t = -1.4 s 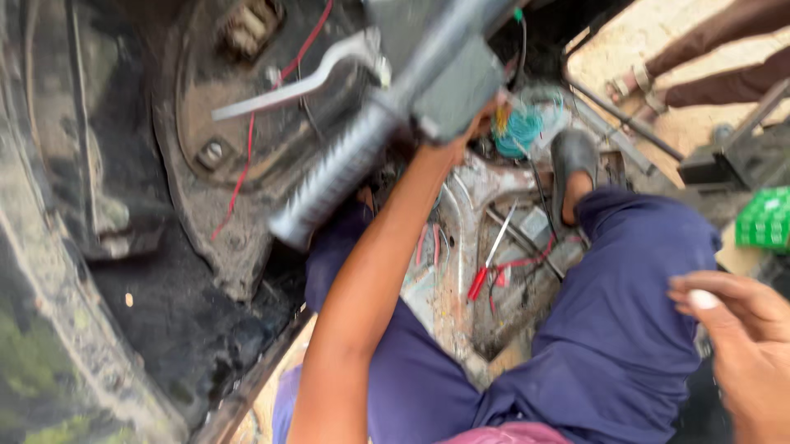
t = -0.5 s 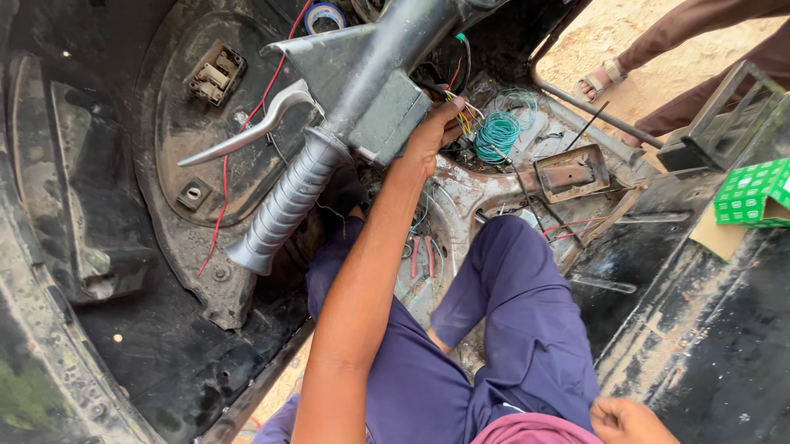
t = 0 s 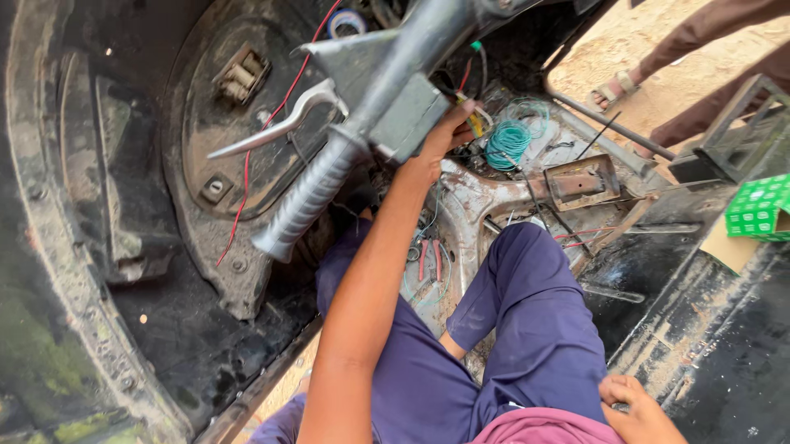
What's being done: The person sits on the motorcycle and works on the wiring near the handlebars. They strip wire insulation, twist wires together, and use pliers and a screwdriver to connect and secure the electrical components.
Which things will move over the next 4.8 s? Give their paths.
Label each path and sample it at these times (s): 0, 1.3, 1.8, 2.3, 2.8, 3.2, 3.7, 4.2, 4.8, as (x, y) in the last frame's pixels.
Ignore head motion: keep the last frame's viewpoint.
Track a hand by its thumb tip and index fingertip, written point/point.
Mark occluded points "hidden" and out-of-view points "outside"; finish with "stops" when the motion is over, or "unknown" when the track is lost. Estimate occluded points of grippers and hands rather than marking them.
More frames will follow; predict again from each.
black smartphone: hidden hidden (661, 409) (674, 378) (753, 291) (685, 290) (702, 272) (766, 292) (648, 346)
multicolored wire bundle: (476, 120) (461, 112) (461, 112) (462, 109) (456, 105) (446, 103) (443, 102) stops
left hand: (476, 95)/(485, 99) (477, 116)/(463, 105) (472, 114)/(465, 120) (475, 112)/(462, 121) (472, 106)/(464, 116) (460, 106)/(452, 116) (456, 106)/(450, 115) (453, 107)/(449, 115) (450, 101)/(436, 106)
right hand: (585, 399)/(583, 381) (600, 389)/(594, 385) (676, 394)/(677, 394) (689, 348)/(695, 347) (720, 361)/(709, 310) (653, 364)/(700, 289) (678, 326)/(718, 278) (696, 321)/(762, 299) (672, 348)/(668, 346)

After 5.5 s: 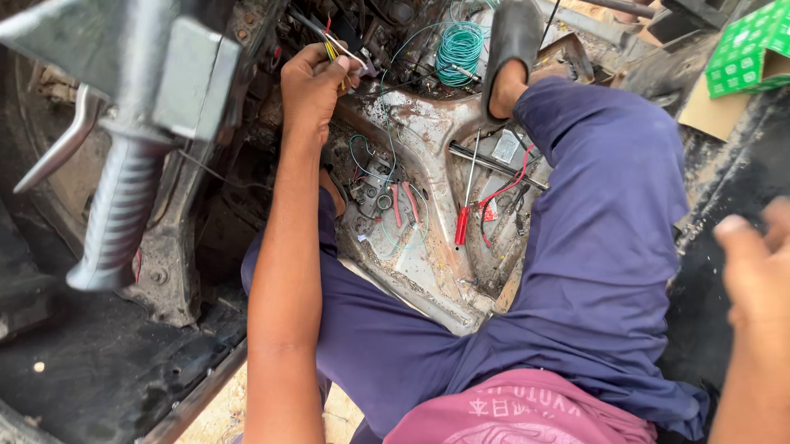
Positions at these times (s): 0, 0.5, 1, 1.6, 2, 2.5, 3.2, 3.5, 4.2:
multicolored wire bundle: (338, 54) (367, 38) (366, 40) (375, 36) (379, 36) (376, 29) (370, 35) (361, 40) (368, 42)
left hand: (347, 54)/(350, 41) (358, 43)/(367, 29) (353, 41)/(368, 28) (367, 43)/(369, 30) (365, 28)/(372, 33) (369, 31)/(374, 24) (370, 39)/(372, 36) (356, 49)/(332, 19) (356, 35)/(347, 25)
right hand: (742, 230)/(772, 220) (392, 59)/(390, 47) (385, 61)/(385, 55) (397, 48)/(395, 42) (398, 43)/(397, 41) (398, 41)/(397, 36) (392, 47)/(391, 43) stops

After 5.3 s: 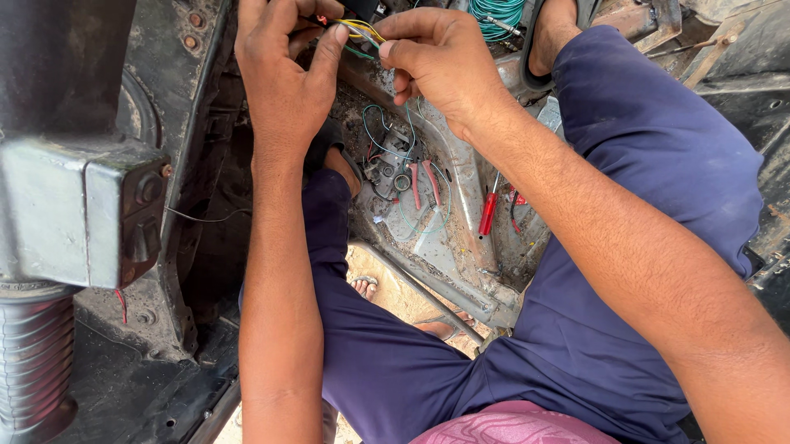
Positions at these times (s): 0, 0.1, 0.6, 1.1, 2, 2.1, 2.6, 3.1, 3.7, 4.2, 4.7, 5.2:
pink-handled pliers: (422, 176) (422, 176) (422, 176) (422, 176) (422, 176) (422, 176) (405, 165) (420, 173) (410, 78) (408, 82) (400, 82) (402, 78)
multicolored wire bundle: (359, 33) (360, 33) (350, 42) (345, 40) (320, 49) (324, 50) (326, 46) (330, 38) (349, 45) (347, 40) (340, 47) (342, 51)
left hand: (342, 21)/(331, 14) (344, 22)/(329, 11) (326, 15)/(326, 8) (377, 68)/(338, 9) (353, 14)/(348, 17) (358, 13)/(352, 20) (353, 17)/(354, 29) (355, 10)/(352, 19) (348, 14)/(355, 31) (350, 15)/(358, 33) (346, 31)/(358, 45) (343, 29)/(359, 34)
right hand: (385, 49)/(376, 34) (387, 44)/(378, 31) (389, 39)/(382, 28) (385, 16)/(390, 31) (405, 157)/(426, 167) (408, 188)/(418, 180) (404, 178)/(423, 145) (418, 172)/(413, 173) (429, 157)/(404, 85) (430, 167)/(398, 92) (425, 159)/(398, 103) (430, 166)/(398, 110)

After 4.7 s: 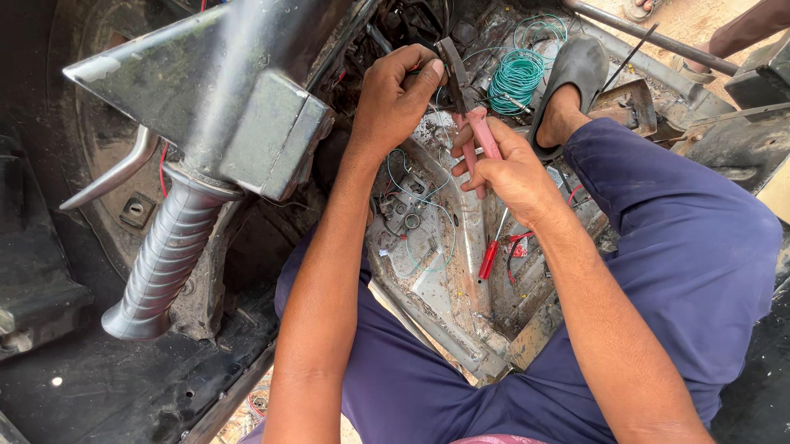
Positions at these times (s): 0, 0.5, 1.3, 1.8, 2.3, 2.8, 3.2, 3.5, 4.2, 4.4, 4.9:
pink-handled pliers: (467, 111) (470, 107) (480, 99) (479, 103) (479, 100) (482, 93) (486, 99) (483, 93) (488, 99) (479, 94) (472, 89)
multicolored wire bundle: (427, 76) (428, 80) (434, 76) (436, 75) (434, 76) (434, 74) (435, 71) (435, 65) stops
left hand: (437, 65)/(440, 78) (435, 63)/(443, 70) (441, 60)/(446, 68) (442, 60)/(447, 71) (442, 58)/(447, 68) (433, 58)/(442, 55) (432, 48)/(433, 49) (429, 38)/(432, 42) (443, 52)/(436, 47) (443, 57)/(442, 48) (437, 54)/(436, 55)
right hand: (476, 175)/(459, 129) (481, 180)/(459, 134) (498, 168)/(486, 140) (497, 173)/(469, 132) (499, 171)/(479, 132) (500, 164)/(470, 105) (499, 164)/(477, 127) (494, 163)/(480, 144) (497, 150)/(479, 133) (489, 147)/(466, 121) (483, 149)/(469, 130)

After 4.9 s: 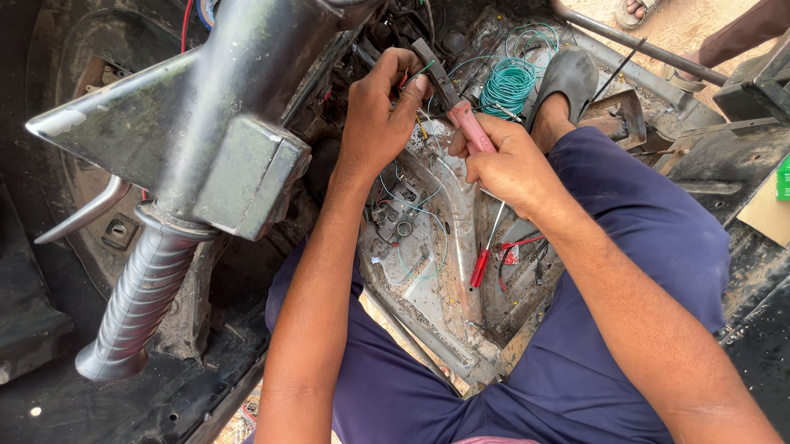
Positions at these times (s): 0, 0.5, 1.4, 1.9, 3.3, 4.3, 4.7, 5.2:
pink-handled pliers: (457, 109) (451, 105) (484, 110) (465, 113) (455, 105) (481, 102) (476, 161) (466, 201)
multicolored wire bundle: (415, 84) (408, 84) (422, 72) (425, 77) (410, 80) (420, 78) (425, 68) (406, 78)
left hand: (420, 75)/(420, 76) (431, 96)/(419, 96) (416, 67)/(420, 80) (429, 80)/(419, 82) (431, 86)/(412, 98) (445, 83)/(412, 92) (415, 69)/(425, 75) (413, 71)/(409, 77)
right hand: (468, 169)/(454, 149) (477, 172)/(453, 148) (497, 178)/(472, 130) (479, 170)/(453, 139) (479, 180)/(451, 141) (487, 154)/(464, 109) (464, 173)/(464, 173) (450, 213)/(474, 180)

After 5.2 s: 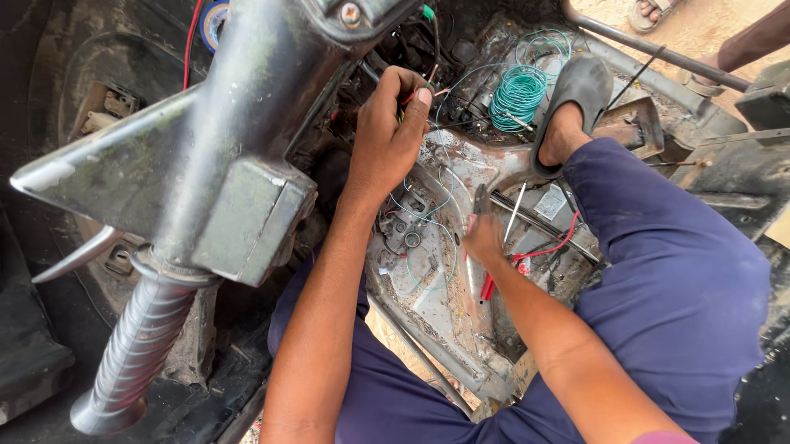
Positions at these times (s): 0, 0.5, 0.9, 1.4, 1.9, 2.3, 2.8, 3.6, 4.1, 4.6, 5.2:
multicolored wire bundle: (417, 96) (428, 90) (431, 99) (443, 91) (439, 96) (432, 107) stops
left hand: (425, 89)/(421, 95) (424, 85)/(425, 91) (427, 87)/(428, 90) (433, 74)/(432, 76) (432, 83)/(431, 81) (441, 101)/(438, 90) stops
right hand: (461, 226)/(485, 192) (460, 120)/(457, 83) (445, 105)/(445, 86) (456, 95)/(454, 84) (447, 98)/(451, 90) (447, 116)/(455, 114) (454, 125)/(462, 94) (450, 106)/(455, 103) (457, 102)/(450, 112) (454, 109)/(463, 104) (449, 110)/(451, 110)

